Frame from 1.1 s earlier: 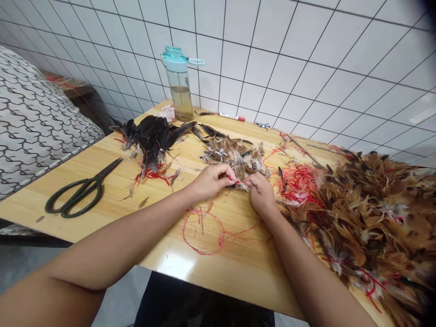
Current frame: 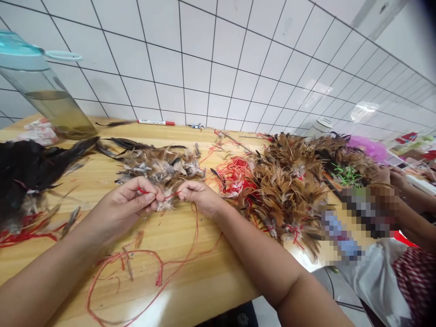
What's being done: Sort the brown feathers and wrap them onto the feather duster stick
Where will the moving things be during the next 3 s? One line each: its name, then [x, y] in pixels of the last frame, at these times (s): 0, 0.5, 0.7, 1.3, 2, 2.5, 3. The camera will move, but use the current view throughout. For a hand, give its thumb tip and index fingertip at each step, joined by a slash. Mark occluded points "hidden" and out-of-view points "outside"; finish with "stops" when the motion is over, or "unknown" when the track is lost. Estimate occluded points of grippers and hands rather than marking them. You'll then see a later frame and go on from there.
brown feather bundle tied with red string: [169, 184] [167, 186] [170, 185] [165, 180] [170, 176] [291, 138] [296, 192]
left hand: [158, 193]/[153, 197] [158, 197]/[153, 202] [161, 197]/[158, 202] [159, 202]/[166, 205] [147, 189]/[152, 188] stops
right hand: [177, 192]/[179, 198] [180, 191]/[183, 197] [180, 192]/[184, 197] [162, 204]/[170, 202] [162, 198]/[174, 199] [284, 164]/[286, 169] [301, 205]/[305, 212]

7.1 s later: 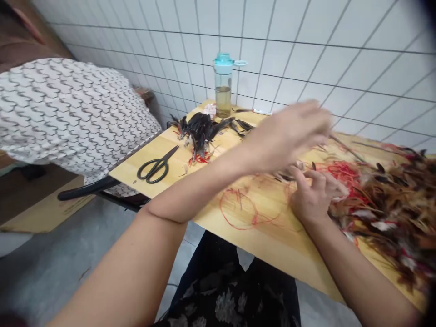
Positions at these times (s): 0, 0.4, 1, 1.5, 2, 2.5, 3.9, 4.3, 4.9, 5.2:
small bunch of brown and dark feathers: hidden hidden hidden hidden hidden hidden hidden [303, 171] [297, 170] [291, 172]
right hand: [299, 182]/[290, 171] [294, 180]/[289, 182] [298, 181]/[293, 178] [295, 184]/[291, 181] [301, 183]/[295, 182] [301, 182]/[294, 182] [291, 179]/[286, 180] [300, 171]/[295, 178] [296, 172]/[292, 178] [292, 175]/[289, 180]

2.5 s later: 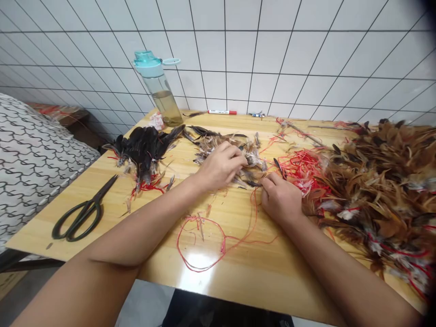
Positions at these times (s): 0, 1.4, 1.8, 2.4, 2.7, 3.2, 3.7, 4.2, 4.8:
small bunch of brown and dark feathers: hidden hidden [261, 174] [256, 174] [251, 176] [248, 186] [256, 171] [256, 172] [250, 176]
left hand: [240, 164]/[245, 164] [250, 183]/[244, 182] [225, 170]/[230, 167] [240, 177]/[240, 178] [243, 178]/[237, 180] [245, 182]/[244, 180] [237, 181]/[238, 178] [235, 194]/[236, 199] [243, 183]/[235, 179]
right hand: [264, 184]/[260, 184] [252, 185]/[249, 185] [257, 176]/[256, 182] [255, 177]/[253, 183] [252, 180]/[251, 186] [246, 189]/[247, 195] [251, 180]/[255, 188] [251, 181]/[253, 188] [247, 184]/[252, 193]

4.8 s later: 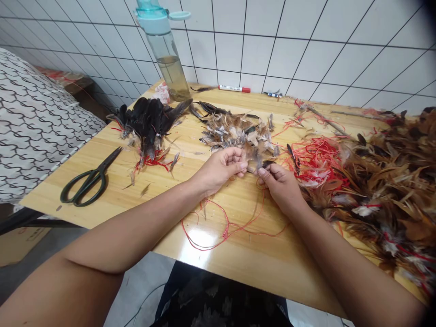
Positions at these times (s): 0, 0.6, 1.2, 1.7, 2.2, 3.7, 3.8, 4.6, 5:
small bunch of brown and dark feathers: [262, 161] [254, 165] [255, 162] [256, 165] [254, 169] [261, 157] [270, 155] [281, 150] [274, 152]
left hand: [253, 166]/[245, 162] [259, 170]/[249, 167] [257, 164]/[249, 160] [260, 174]/[255, 169] [256, 177]/[254, 177] [252, 168]/[253, 165] [246, 159]/[249, 157] [251, 151]/[251, 155] [257, 157]/[254, 159]
right hand: [257, 169]/[261, 179] [253, 174]/[254, 184] [254, 172]/[257, 183] [254, 175]/[254, 184] [253, 178]/[250, 186] [253, 172]/[256, 181] [261, 164]/[261, 174] [272, 156]/[269, 165] [270, 161]/[268, 171]

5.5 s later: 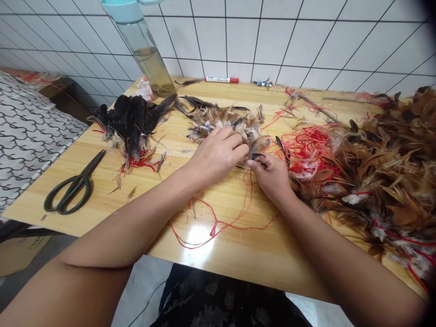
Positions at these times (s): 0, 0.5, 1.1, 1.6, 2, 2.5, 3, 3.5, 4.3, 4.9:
small bunch of brown and dark feathers: [258, 149] [269, 140] [267, 141] [271, 140] [269, 142] [264, 149] [261, 150] [267, 147] [257, 151] [262, 146]
left hand: [246, 153]/[241, 157] [228, 138]/[230, 142] [240, 153]/[240, 150] [234, 150]/[238, 152] [236, 152]/[240, 154] [240, 153]/[243, 155] [244, 152]/[244, 153] [241, 142]/[238, 142] [260, 165]/[248, 162] [241, 152]/[242, 151]
right hand: [247, 161]/[251, 168] [257, 149]/[256, 156] [257, 150]/[257, 156] [263, 150]/[264, 158] [263, 152]/[265, 161] [257, 159]/[260, 167] [250, 162]/[256, 169] [254, 158]/[261, 166] [248, 165]/[250, 172] [255, 159]/[254, 168]

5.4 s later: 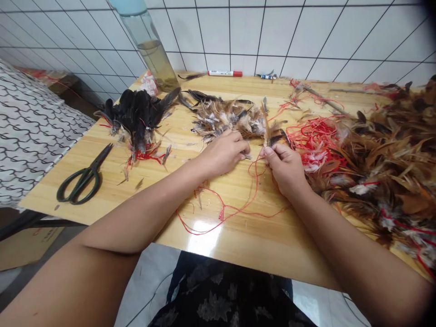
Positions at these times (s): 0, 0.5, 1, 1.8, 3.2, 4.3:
small bunch of brown and dark feathers: [270, 135] [266, 138] [261, 139] [262, 134] [253, 136] [251, 138]
left hand: [242, 153]/[245, 153] [248, 150]/[248, 152] [252, 150]/[248, 151] [215, 141]/[220, 144] [239, 152]/[239, 154] [238, 151]/[238, 153]
right hand: [261, 146]/[260, 157] [262, 151]/[265, 162] [258, 156]/[262, 165] [260, 150]/[257, 157] [254, 154]/[258, 165] [248, 160]/[254, 168]

